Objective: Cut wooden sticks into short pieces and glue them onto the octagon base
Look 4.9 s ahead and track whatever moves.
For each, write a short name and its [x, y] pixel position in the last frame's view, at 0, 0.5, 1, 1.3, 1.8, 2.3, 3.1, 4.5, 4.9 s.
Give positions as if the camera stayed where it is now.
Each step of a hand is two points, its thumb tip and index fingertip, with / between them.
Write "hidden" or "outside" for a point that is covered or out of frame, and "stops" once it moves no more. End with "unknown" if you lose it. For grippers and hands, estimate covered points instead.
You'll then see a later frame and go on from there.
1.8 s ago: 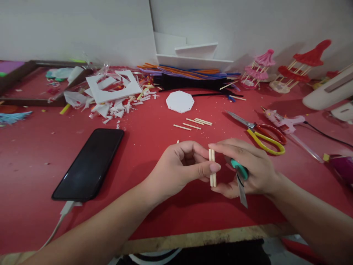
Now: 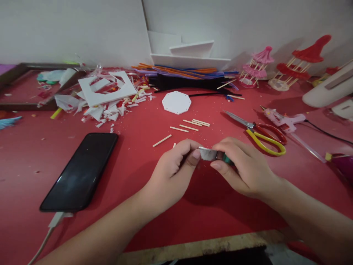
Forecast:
green-handled utility knife: [215, 155] [211, 161] [211, 162] [211, 162] [211, 163] [211, 164] [209, 164] [212, 166] [212, 170]
short wooden stick: [199, 149] [204, 155] [205, 156] [205, 156] [204, 157] [203, 160] [204, 158] [201, 156] [205, 161]
left hand: [200, 152]/[203, 160] [204, 160]/[206, 166] [205, 161]/[206, 167] [204, 161]/[206, 166] [195, 165]/[204, 166] [198, 164]/[203, 169] [195, 167]/[205, 166] [194, 160]/[204, 164] [191, 169]/[208, 169]
right hand: [211, 165]/[213, 157] [209, 169]/[212, 163] [208, 172]/[212, 165] [209, 171]/[212, 165] [211, 172]/[213, 165] [207, 177]/[222, 168] [206, 173]/[216, 170] [211, 176]/[214, 170] [211, 178]/[223, 178]

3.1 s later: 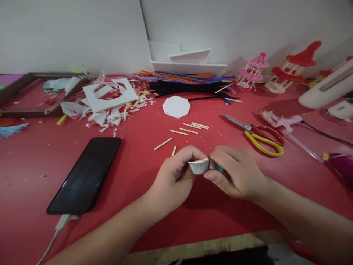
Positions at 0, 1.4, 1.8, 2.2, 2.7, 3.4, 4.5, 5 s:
green-handled utility knife: [208, 166] [211, 168] [211, 171] [212, 172] [212, 174] [212, 172] [210, 171] [212, 175]
short wooden stick: [204, 160] [201, 158] [205, 162] [206, 164] [207, 167] [202, 167] [204, 165] [201, 170]
left hand: [195, 168]/[204, 168] [194, 162]/[203, 165] [191, 171]/[208, 170] [190, 173]/[209, 172] [194, 175]/[208, 179] [192, 175]/[206, 182] [187, 175]/[208, 172] [194, 178]/[210, 183]
right hand: [206, 174]/[215, 171] [210, 177]/[213, 171] [210, 179]/[222, 179] [211, 181]/[225, 179] [211, 183]/[225, 182] [213, 176]/[224, 177] [208, 180]/[221, 178] [215, 171]/[225, 173]

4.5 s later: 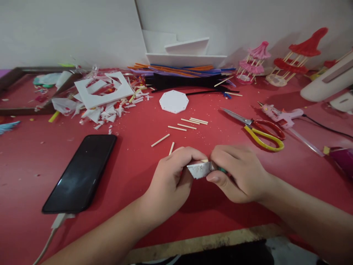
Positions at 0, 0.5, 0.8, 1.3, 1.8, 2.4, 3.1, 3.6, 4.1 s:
green-handled utility knife: [208, 168] [210, 172] [219, 159] [211, 173] [211, 176] [211, 175] [211, 178] [209, 170] [215, 150]
short wooden stick: [202, 161] [199, 167] [198, 161] [205, 165] [206, 166] [205, 167] [205, 169] [200, 165] [196, 156]
left hand: [185, 172]/[207, 169] [191, 176]/[208, 180] [190, 162]/[198, 166] [193, 170]/[208, 172] [198, 171]/[207, 174] [197, 170]/[207, 175] [199, 170]/[208, 181] [188, 169]/[202, 174] [193, 157]/[200, 166]
right hand: [206, 177]/[220, 174] [213, 167]/[224, 169] [218, 164]/[228, 169] [212, 181]/[222, 176] [211, 187]/[223, 180] [209, 188]/[224, 180] [211, 188]/[225, 184] [207, 179]/[222, 177] [212, 157]/[225, 162]

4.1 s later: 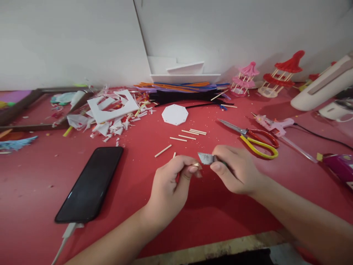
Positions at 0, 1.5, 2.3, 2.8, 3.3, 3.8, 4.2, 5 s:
green-handled utility knife: [212, 159] [210, 182] [210, 176] [208, 173] [208, 174] [207, 172] [208, 176] [207, 178]
short wooden stick: [196, 165] [204, 175] [201, 170] [201, 169] [201, 169] [201, 168] [201, 170] [202, 172]
left hand: [193, 165]/[199, 174] [197, 177]/[205, 185] [191, 178]/[204, 172] [200, 177]/[203, 178] [198, 178]/[204, 172] [195, 175]/[200, 174] [191, 178]/[204, 177] [193, 178]/[204, 176]
right hand: [210, 165]/[222, 169] [208, 192]/[221, 187] [209, 182]/[222, 180] [207, 177]/[220, 176] [206, 180]/[219, 180] [205, 179]/[220, 180] [207, 181]/[221, 182] [206, 185]/[223, 184]

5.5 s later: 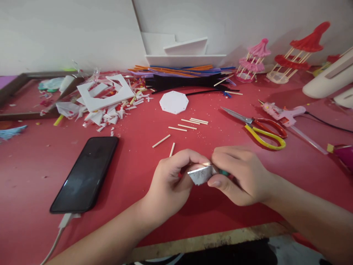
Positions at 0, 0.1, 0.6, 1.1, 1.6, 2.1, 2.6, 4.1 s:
green-handled utility knife: [210, 172] [210, 172] [210, 172] [210, 173] [210, 173] [212, 175] [215, 164] [230, 149]
short wooden stick: [204, 164] [204, 165] [205, 164] [205, 165] [205, 165] [204, 169] [199, 159] [199, 159]
left hand: [196, 170]/[208, 171] [198, 169]/[209, 172] [192, 172]/[209, 172] [192, 172]/[208, 174] [195, 173]/[206, 173] [194, 173]/[206, 178] [194, 165]/[202, 167] [197, 160]/[201, 164]
right hand: [207, 182]/[229, 178] [207, 184]/[229, 180] [210, 179]/[229, 179] [207, 184]/[228, 180] [207, 184]/[227, 180] [207, 185]/[225, 181] [214, 172]/[224, 174] [221, 161]/[225, 156]

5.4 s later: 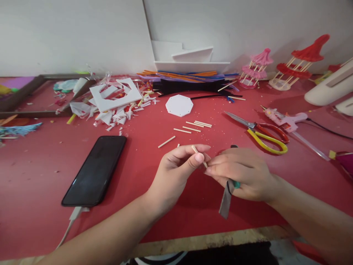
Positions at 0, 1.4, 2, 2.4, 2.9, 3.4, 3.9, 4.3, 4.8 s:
green-handled utility knife: [229, 187] [214, 165] [213, 165] [213, 166] [212, 160] [211, 147] [214, 153] [209, 153] [211, 158]
short wooden stick: [200, 157] [207, 157] [208, 159] [209, 160] [209, 155] [208, 142] [204, 149] [204, 149] [204, 153]
left hand: [206, 156]/[207, 154] [196, 164]/[207, 161] [195, 168]/[208, 164] [197, 169]/[208, 165] [200, 163]/[208, 162] [202, 150]/[207, 148] [198, 155]/[203, 152] [193, 159]/[204, 154] [192, 165]/[204, 159]
right hand: [215, 175]/[211, 177] [214, 174]/[223, 172] [213, 174]/[224, 174] [212, 174]/[225, 175] [210, 168]/[221, 168] [209, 153]/[216, 153] [214, 160]/[216, 155] [209, 160]/[212, 154] [211, 163]/[214, 158]

